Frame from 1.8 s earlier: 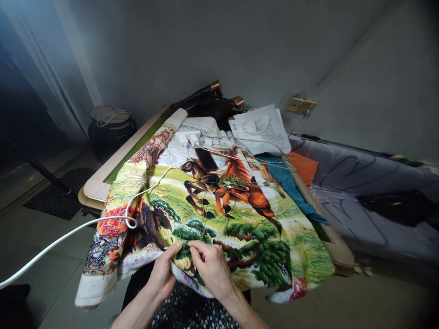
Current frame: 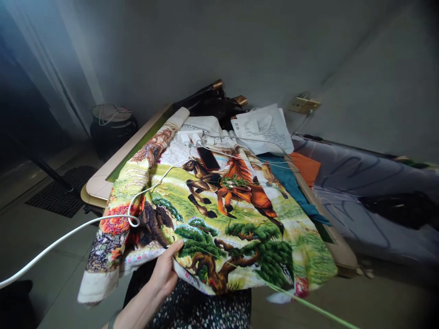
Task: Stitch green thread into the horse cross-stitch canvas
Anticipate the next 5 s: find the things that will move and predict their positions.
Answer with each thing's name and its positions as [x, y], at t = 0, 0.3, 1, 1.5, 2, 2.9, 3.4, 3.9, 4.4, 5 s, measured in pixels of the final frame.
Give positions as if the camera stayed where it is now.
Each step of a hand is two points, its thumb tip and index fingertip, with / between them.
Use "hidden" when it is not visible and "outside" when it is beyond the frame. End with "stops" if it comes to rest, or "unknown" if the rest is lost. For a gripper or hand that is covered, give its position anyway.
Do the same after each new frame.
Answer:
needle with green thread: hidden hidden [190, 242] [190, 241] [190, 240] [320, 228] [195, 238] [189, 241] stops

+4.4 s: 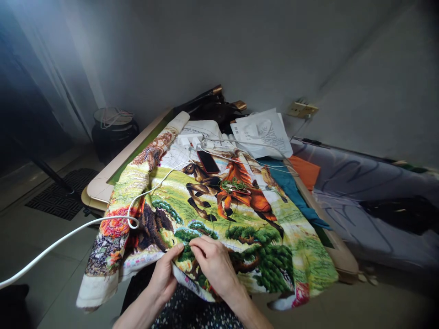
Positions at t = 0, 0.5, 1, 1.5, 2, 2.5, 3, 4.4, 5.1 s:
needle with green thread: [189, 244] [189, 244] [194, 257] [240, 260] [189, 245] [188, 244] [189, 243] [188, 243] [187, 251]
right hand: [194, 244]/[187, 248] [194, 243]/[187, 248] [205, 255]/[197, 261] [220, 247]/[218, 242] [195, 247]/[184, 247] [195, 247]/[185, 248] [195, 242]/[188, 247] [194, 244]/[187, 248] [192, 254]/[184, 253]

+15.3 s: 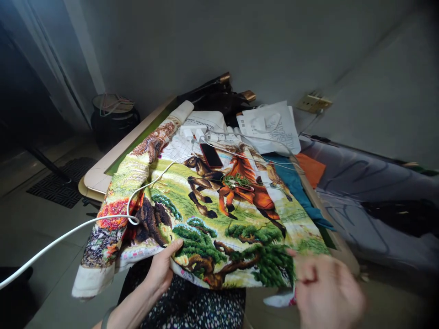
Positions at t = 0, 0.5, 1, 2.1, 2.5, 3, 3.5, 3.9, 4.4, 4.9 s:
needle with green thread: [288, 254] [190, 240] stops
right hand: [293, 244]/[293, 261] [195, 240]/[186, 243] [194, 242]/[186, 243] [194, 240]/[188, 243] [194, 239]/[190, 245] [195, 239]/[186, 243] stops

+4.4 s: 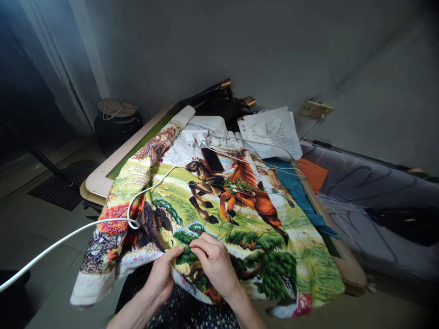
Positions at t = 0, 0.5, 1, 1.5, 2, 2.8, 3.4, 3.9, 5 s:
needle with green thread: [189, 246] [189, 245] [190, 246] [189, 245] [189, 245] [189, 244] [182, 242] [286, 231] [189, 247]
right hand: [195, 245]/[187, 249] [193, 244]/[186, 249] [196, 247]/[187, 247] [197, 247]/[186, 247] [197, 244]/[186, 245] [196, 245]/[187, 248] [189, 238]/[184, 245] [280, 221]/[281, 225] [194, 250]/[186, 250]

